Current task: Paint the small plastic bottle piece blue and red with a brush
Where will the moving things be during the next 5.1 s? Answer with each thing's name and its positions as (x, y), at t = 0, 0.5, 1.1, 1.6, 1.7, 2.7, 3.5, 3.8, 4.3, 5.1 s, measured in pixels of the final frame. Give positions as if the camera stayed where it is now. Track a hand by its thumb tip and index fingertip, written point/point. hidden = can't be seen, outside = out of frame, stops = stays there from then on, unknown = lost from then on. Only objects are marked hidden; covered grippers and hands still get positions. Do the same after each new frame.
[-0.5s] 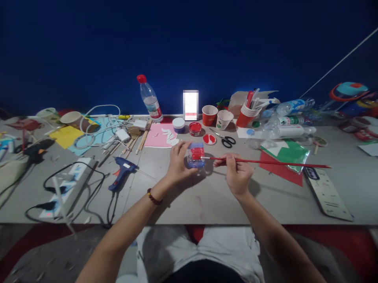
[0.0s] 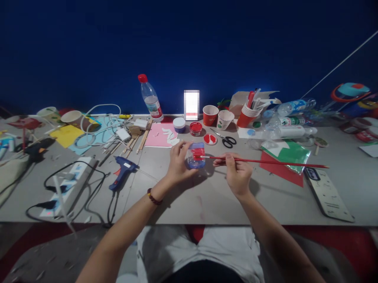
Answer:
long red paintbrush: (263, 162) (271, 159) (273, 163) (256, 158) (256, 158) (258, 155) (262, 159) (261, 160) (266, 158) (267, 160)
left hand: (198, 167)/(193, 143) (197, 165)/(186, 139) stops
right hand: (227, 154)/(219, 159) (236, 150)/(226, 155) (245, 151)/(234, 154) (224, 154)/(216, 159) (224, 154)/(216, 159) (227, 152)/(219, 157) (227, 153)/(219, 158) stops

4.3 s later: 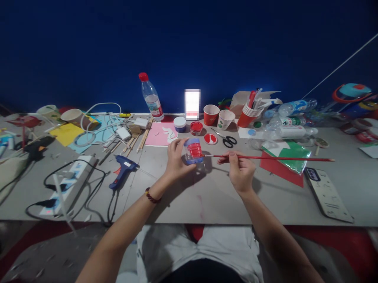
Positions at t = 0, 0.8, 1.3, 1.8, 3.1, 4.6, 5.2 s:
long red paintbrush: (267, 158) (268, 160) (264, 159) (261, 159) (218, 103) (213, 100) (223, 97)
right hand: (232, 152)/(222, 157) (231, 153)/(222, 157) (231, 151)/(222, 157) (232, 152)/(223, 157) (204, 111)/(202, 115) (201, 116)/(199, 120) (204, 112)/(203, 116)

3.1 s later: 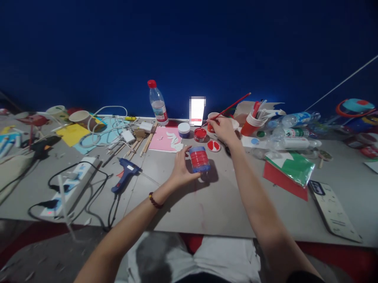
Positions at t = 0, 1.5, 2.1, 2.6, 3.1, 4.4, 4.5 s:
long red paintbrush: (223, 112) (218, 109) (229, 106) (260, 132) (265, 160) (260, 164) (258, 164)
right hand: (210, 119)/(207, 123) (206, 124)/(203, 127) (209, 120)/(208, 123) (238, 134)/(238, 137) (229, 157)/(231, 161) (223, 161)/(223, 163) (220, 161)/(220, 164)

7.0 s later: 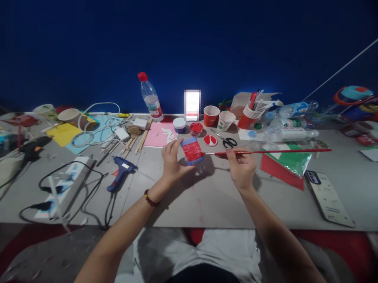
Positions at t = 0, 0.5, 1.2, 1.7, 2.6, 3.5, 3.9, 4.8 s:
long red paintbrush: (265, 152) (276, 159) (278, 174) (275, 159) (261, 155) (289, 178) (288, 191) (282, 184)
right hand: (227, 149)/(228, 153) (228, 151)/(227, 154) (219, 161)/(218, 163) (228, 154)/(227, 157) (234, 150)/(234, 153) (226, 158)/(224, 158) (222, 161)/(220, 161) (219, 167)/(216, 167)

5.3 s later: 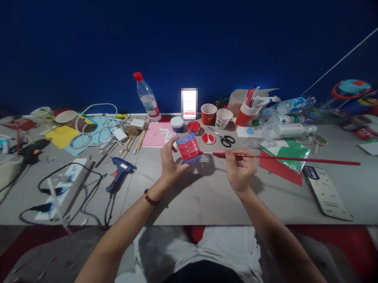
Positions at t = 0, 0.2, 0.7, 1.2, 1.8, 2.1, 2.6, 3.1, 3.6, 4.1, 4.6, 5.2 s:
long red paintbrush: (278, 158) (283, 161) (259, 168) (270, 161) (257, 166) (262, 164) (266, 158) (265, 152) (262, 148) (255, 149) stops
left hand: (194, 158)/(178, 138) (192, 158)/(177, 137) (194, 163)/(185, 142) (194, 162)/(182, 141) (194, 163)/(184, 142) (192, 162)/(182, 141) (192, 161)/(182, 141) (193, 161)/(180, 140) (191, 163)/(178, 141) (192, 164)/(181, 142) (193, 163)/(180, 142) (193, 162)/(183, 138)
right hand: (226, 151)/(225, 154) (229, 151)/(229, 153) (210, 160)/(207, 162) (220, 152)/(217, 156) (209, 160)/(207, 162) (214, 157)/(212, 160) (220, 153)/(218, 156) (223, 150)/(225, 152) (231, 145)/(232, 149) (227, 147)/(228, 150) stops

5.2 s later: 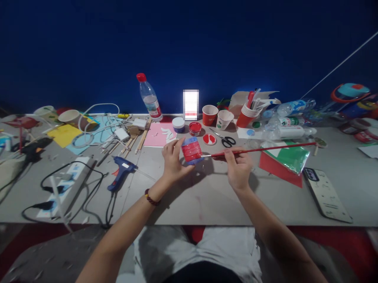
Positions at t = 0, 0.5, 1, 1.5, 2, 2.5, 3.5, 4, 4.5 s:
long red paintbrush: (256, 150) (261, 151) (257, 153) (263, 150) (258, 150) (263, 149) (249, 147) stops

